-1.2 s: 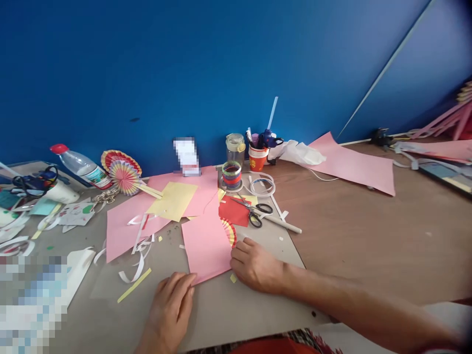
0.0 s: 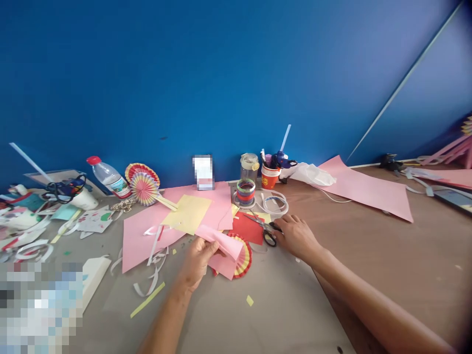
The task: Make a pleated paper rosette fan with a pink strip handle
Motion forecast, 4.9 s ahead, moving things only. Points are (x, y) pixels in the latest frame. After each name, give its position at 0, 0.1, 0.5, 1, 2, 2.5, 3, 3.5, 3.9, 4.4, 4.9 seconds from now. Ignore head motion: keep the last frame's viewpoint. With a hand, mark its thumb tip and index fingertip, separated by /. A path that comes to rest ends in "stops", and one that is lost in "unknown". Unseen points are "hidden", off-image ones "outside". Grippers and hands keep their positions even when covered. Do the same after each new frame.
pink paper sheet: (222, 250) (221, 249) (214, 242) (212, 240) (194, 230) (197, 231) (203, 231) stops
black-handled scissors: (264, 228) (264, 228) (262, 227) (263, 229) (238, 276) (237, 263) (237, 262) (236, 263) (236, 265) (235, 267) (235, 269)
left hand: (220, 240)/(220, 240) (218, 240)/(218, 239) (212, 235)/(209, 236) (207, 232)/(206, 231) (190, 228)/(191, 229) (195, 229)/(195, 236) (201, 230)/(201, 236) (202, 231)/(202, 238) stops
right hand: (274, 231)/(274, 227) (273, 231)/(273, 227) (272, 234)/(268, 228) (274, 236)/(270, 232) (250, 289)/(237, 286) (242, 273)/(230, 273) (241, 270)/(231, 274) (241, 271)/(231, 274) (238, 273)/(231, 276) (235, 278)/(232, 276) (236, 284)/(233, 277)

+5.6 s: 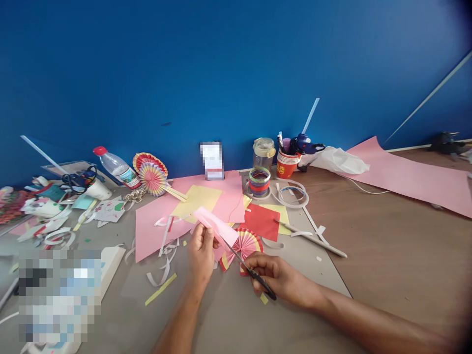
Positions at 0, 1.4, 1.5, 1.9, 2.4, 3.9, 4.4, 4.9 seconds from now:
pink paper sheet: (217, 225) (223, 229) (223, 229) (230, 228) (232, 227) (235, 224) (233, 224) (232, 222)
black-handled scissors: (249, 270) (248, 267) (248, 267) (247, 262) (248, 261) (246, 258) (247, 257) (243, 255)
left hand: (213, 226)/(214, 236) (220, 228)/(223, 235) (219, 229)/(222, 233) (228, 232)/(231, 233) (230, 232)/(232, 240) (231, 236)/(219, 219) (232, 235)/(224, 217) (233, 236)/(228, 220)
right hand: (250, 287)/(246, 277) (248, 281)/(246, 274) (247, 283)/(246, 275) (246, 275)/(243, 268) (250, 274)/(240, 266) (245, 268)/(232, 255) (248, 267)/(233, 253) (252, 263)/(229, 253)

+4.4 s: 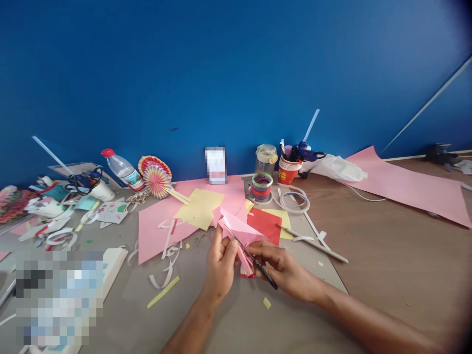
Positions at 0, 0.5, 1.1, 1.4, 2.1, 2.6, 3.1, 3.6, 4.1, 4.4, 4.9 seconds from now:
pink paper sheet: (237, 227) (236, 225) (223, 219) (191, 291) stops
black-handled scissors: (252, 259) (249, 256) (248, 255) (259, 248) (287, 222) (296, 224) stops
folded pink paper strip: hidden hidden (237, 246) (224, 240) (218, 234) (243, 250) (245, 253) (246, 250) (253, 246) (248, 244) (248, 241)
left hand: (237, 238)/(228, 219) (238, 239)/(232, 223) (236, 238)/(230, 221) (223, 232)/(225, 236) (223, 230)/(218, 230) (250, 244)/(244, 232) (254, 247)/(250, 248) (253, 249)/(250, 255) (260, 257)/(254, 261) (250, 251)/(249, 258) (245, 249)/(242, 260)
right hand: (252, 270)/(237, 256) (256, 266)/(234, 255) (247, 262)/(237, 254) (260, 257)/(248, 243) (293, 229)/(290, 225) (244, 233)/(243, 238) (244, 227)/(253, 235) (246, 227)/(252, 233) (251, 222)/(256, 227) (253, 219)/(255, 222) (258, 215)/(258, 215)

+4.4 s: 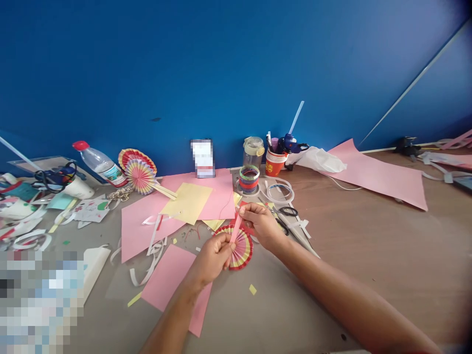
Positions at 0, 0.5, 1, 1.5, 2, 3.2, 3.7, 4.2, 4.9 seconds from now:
folded pink paper strip: (234, 236) (234, 233) (267, 267) (268, 279) stops
white tape roll: (279, 192) (279, 192) (279, 192) (279, 192) (279, 192) (279, 192) (275, 189) (258, 223) (261, 223)
left hand: (237, 243)/(235, 249) (232, 241)/(228, 252) (236, 255)/(233, 267) (236, 241)/(236, 249) (236, 243)/(237, 251) (260, 271)/(267, 277) (249, 255)/(256, 258) (240, 243)/(238, 229) (234, 243)/(238, 247)
right hand: (239, 212)/(242, 214) (244, 207)/(244, 207) (260, 232)/(257, 216) (267, 251)/(256, 241) (282, 218)/(273, 217) (297, 204)/(287, 205) (283, 198)/(278, 199) (277, 235)/(270, 241) (273, 240)/(272, 240)

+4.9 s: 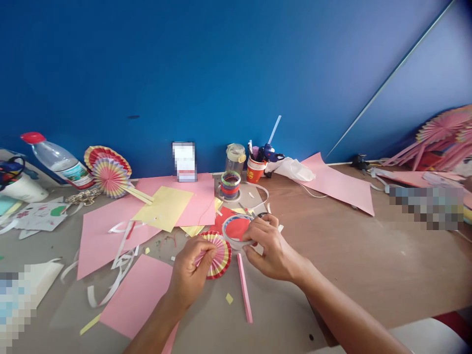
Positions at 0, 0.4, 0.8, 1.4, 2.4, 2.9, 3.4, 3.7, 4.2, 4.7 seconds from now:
folded pink paper strip: (244, 287) (244, 287) (244, 287) (244, 287) (244, 287) (244, 287) (244, 287) (244, 287) (243, 273) (244, 279)
white tape roll: (239, 230) (237, 231) (239, 228) (232, 227) (233, 224) (251, 204) stops
short piece of white tape: hidden hidden hidden hidden hidden (239, 247) (242, 238) (245, 238) (276, 229) (246, 262)
left hand: (212, 251)/(215, 255) (213, 251)/(217, 256) (214, 250)/(217, 256) (207, 247)/(209, 250) (209, 261)/(215, 267) (225, 260)/(230, 258) (230, 263)/(237, 248) (234, 268)/(242, 243) (263, 316)/(264, 298) (249, 308)/(249, 288)
right hand: (250, 247)/(249, 247) (248, 247)/(247, 247) (245, 244)/(240, 244) (237, 244)/(239, 245) (252, 231)/(249, 233) (253, 219)/(246, 210) (248, 230)/(249, 237) (256, 229)/(254, 234) (280, 219)/(277, 223) (245, 256)/(248, 257)

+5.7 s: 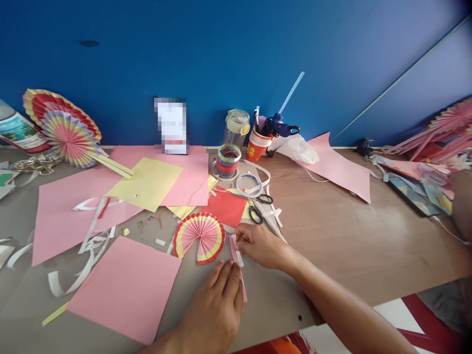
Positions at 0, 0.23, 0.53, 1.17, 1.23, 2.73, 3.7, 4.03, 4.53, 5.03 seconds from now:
short piece of white tape: (238, 251) (240, 256) (239, 254) (235, 252) (235, 252) (235, 251) (234, 250) (234, 250) (235, 255) (239, 229)
left hand: (243, 299)/(244, 278) (241, 298)/(244, 279) (240, 296)/(243, 280) (238, 295)/(242, 280) (237, 295)/(242, 279) (238, 296)/(243, 277) (240, 296)/(242, 278) (241, 294)/(242, 279) (242, 296)/(243, 285) (238, 286)/(243, 288)
right hand: (240, 246)/(238, 245) (244, 248)/(230, 220) (242, 250)/(233, 218) (237, 246)/(227, 229) (238, 246)/(227, 230) (236, 245)/(227, 234) (236, 243)/(230, 232) (236, 246)/(232, 234) (233, 235)/(231, 230) (246, 236)/(240, 239)

